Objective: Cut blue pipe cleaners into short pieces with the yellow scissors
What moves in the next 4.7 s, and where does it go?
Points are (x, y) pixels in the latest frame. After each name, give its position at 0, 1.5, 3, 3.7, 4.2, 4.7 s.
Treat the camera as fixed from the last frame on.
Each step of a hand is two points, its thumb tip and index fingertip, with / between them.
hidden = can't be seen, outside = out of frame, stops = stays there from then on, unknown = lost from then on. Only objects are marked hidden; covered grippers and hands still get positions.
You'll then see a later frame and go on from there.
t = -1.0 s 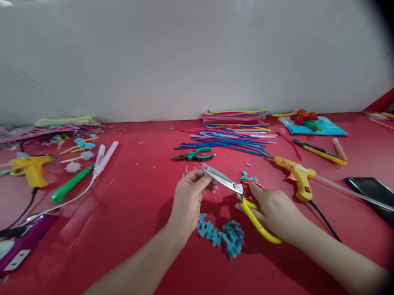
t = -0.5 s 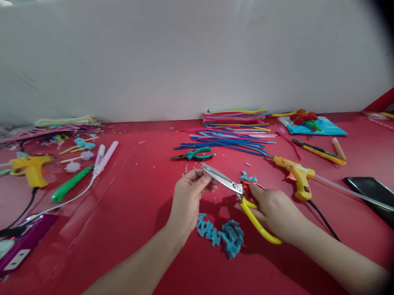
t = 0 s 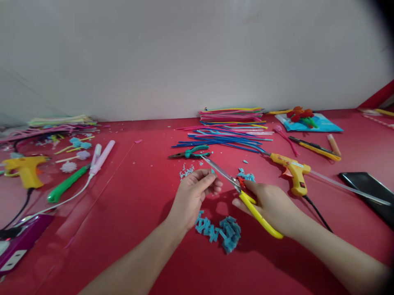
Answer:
yellow-handled scissors: (240, 190) (259, 167) (252, 178) (244, 196) (245, 192) (248, 187)
left hand: (191, 176)/(194, 176) (195, 182)/(196, 184) (215, 213)/(221, 212) (212, 201)/(211, 202) stops
right hand: (217, 198)/(228, 199) (238, 173)/(242, 177) (228, 181)/(236, 184) (218, 202)/(227, 203) (219, 204)/(223, 203) (224, 197)/(226, 198)

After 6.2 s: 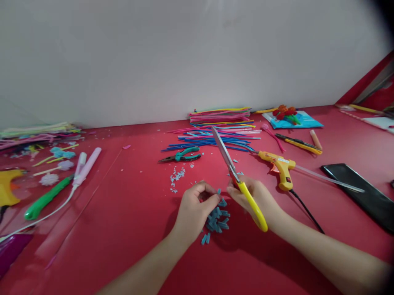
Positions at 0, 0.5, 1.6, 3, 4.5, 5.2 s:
yellow-handled scissors: (239, 183) (228, 186) (226, 191) (231, 184) (224, 189) (225, 190)
short blue pipe cleaner piece: (219, 192) (212, 186) (190, 172) (208, 181) (192, 171) (192, 172)
left hand: (197, 196)/(196, 199) (194, 191)/(192, 191) (174, 180)/(175, 177) (188, 186)/(189, 185) (174, 177)/(176, 174) (174, 177)/(177, 174)
right hand: (208, 190)/(213, 194) (207, 196)/(214, 192) (207, 202)/(217, 196) (207, 191)/(213, 194) (208, 199)/(214, 191) (208, 198)/(217, 194)

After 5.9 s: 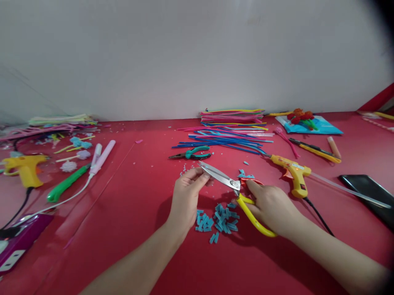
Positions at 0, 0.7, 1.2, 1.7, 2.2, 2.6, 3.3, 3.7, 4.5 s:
yellow-handled scissors: (238, 192) (247, 185) (246, 182) (244, 184) (244, 184) (244, 189) (238, 193) stops
short blue pipe cleaner piece: (205, 170) (235, 196) (235, 194) (237, 197) (237, 197) (218, 177) (207, 170) stops
left hand: (187, 175)/(191, 171) (213, 198)/(216, 200) (211, 195)/(214, 201) (211, 199)/(213, 201) (210, 199)/(213, 201) (197, 181)/(195, 178) (189, 175)/(190, 173) stops
right hand: (220, 198)/(230, 195) (217, 194)/(219, 196) (218, 193)/(221, 194) (221, 196)/(222, 195) (218, 197)/(223, 196) (220, 196)/(228, 192) (219, 202)/(228, 197) (219, 201)/(229, 198) (219, 200)/(232, 198)

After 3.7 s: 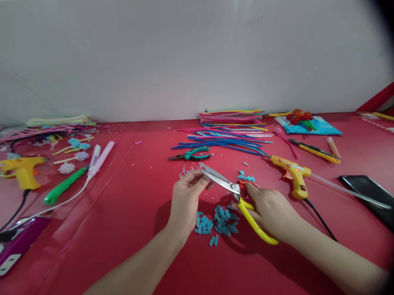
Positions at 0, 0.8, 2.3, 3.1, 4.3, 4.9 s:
yellow-handled scissors: (238, 195) (239, 194) (237, 194) (237, 194) (240, 192) (253, 189)
short blue pipe cleaner piece: (206, 172) (205, 172) (205, 173) (205, 172) (216, 176) (237, 199)
left hand: (187, 177)/(189, 174) (187, 176)/(190, 174) (188, 178)/(189, 175) (186, 176)/(188, 174) (194, 181)/(195, 179) (212, 200)/(216, 199)

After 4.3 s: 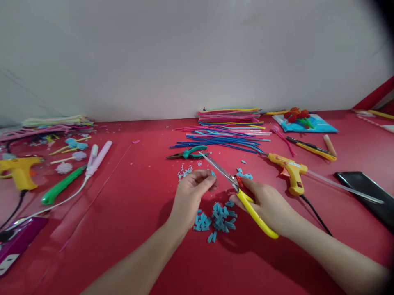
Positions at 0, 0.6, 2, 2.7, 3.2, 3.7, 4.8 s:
yellow-handled scissors: (238, 189) (250, 186) (235, 190) (230, 192) (230, 193) (230, 192) (248, 185)
short blue pipe cleaner piece: (213, 174) (234, 196) (208, 174) (199, 171) (198, 170) (198, 169) (235, 196)
left hand: (192, 178)/(192, 177) (210, 197)/(213, 197) (186, 177)/(185, 176) (181, 175)/(182, 173) (181, 174)/(182, 173) (180, 174)/(182, 172) (209, 197)/(210, 200)

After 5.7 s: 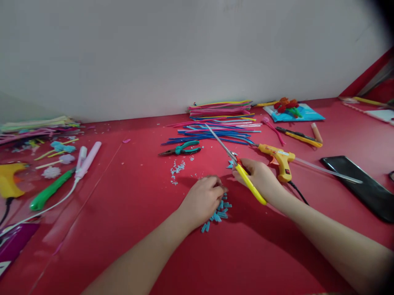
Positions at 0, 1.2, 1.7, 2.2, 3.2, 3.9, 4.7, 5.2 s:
yellow-handled scissors: (238, 166) (227, 170) (228, 173) (226, 175) (224, 180) (226, 182) stops
short blue pipe cleaner piece: hidden (215, 180) (219, 182) (219, 184) (197, 166) (189, 160) stops
left hand: (199, 194)/(208, 193) (190, 177)/(189, 177) (196, 186)/(199, 186) (197, 188)/(198, 187) (179, 172)/(177, 169) (171, 167)/(171, 165) stops
right hand: (214, 172)/(218, 175) (195, 180)/(197, 183) (201, 183)/(205, 185) (200, 185)/(207, 185) (207, 190)/(216, 186) (208, 193)/(215, 184) (207, 194)/(214, 186) (208, 195)/(215, 188)

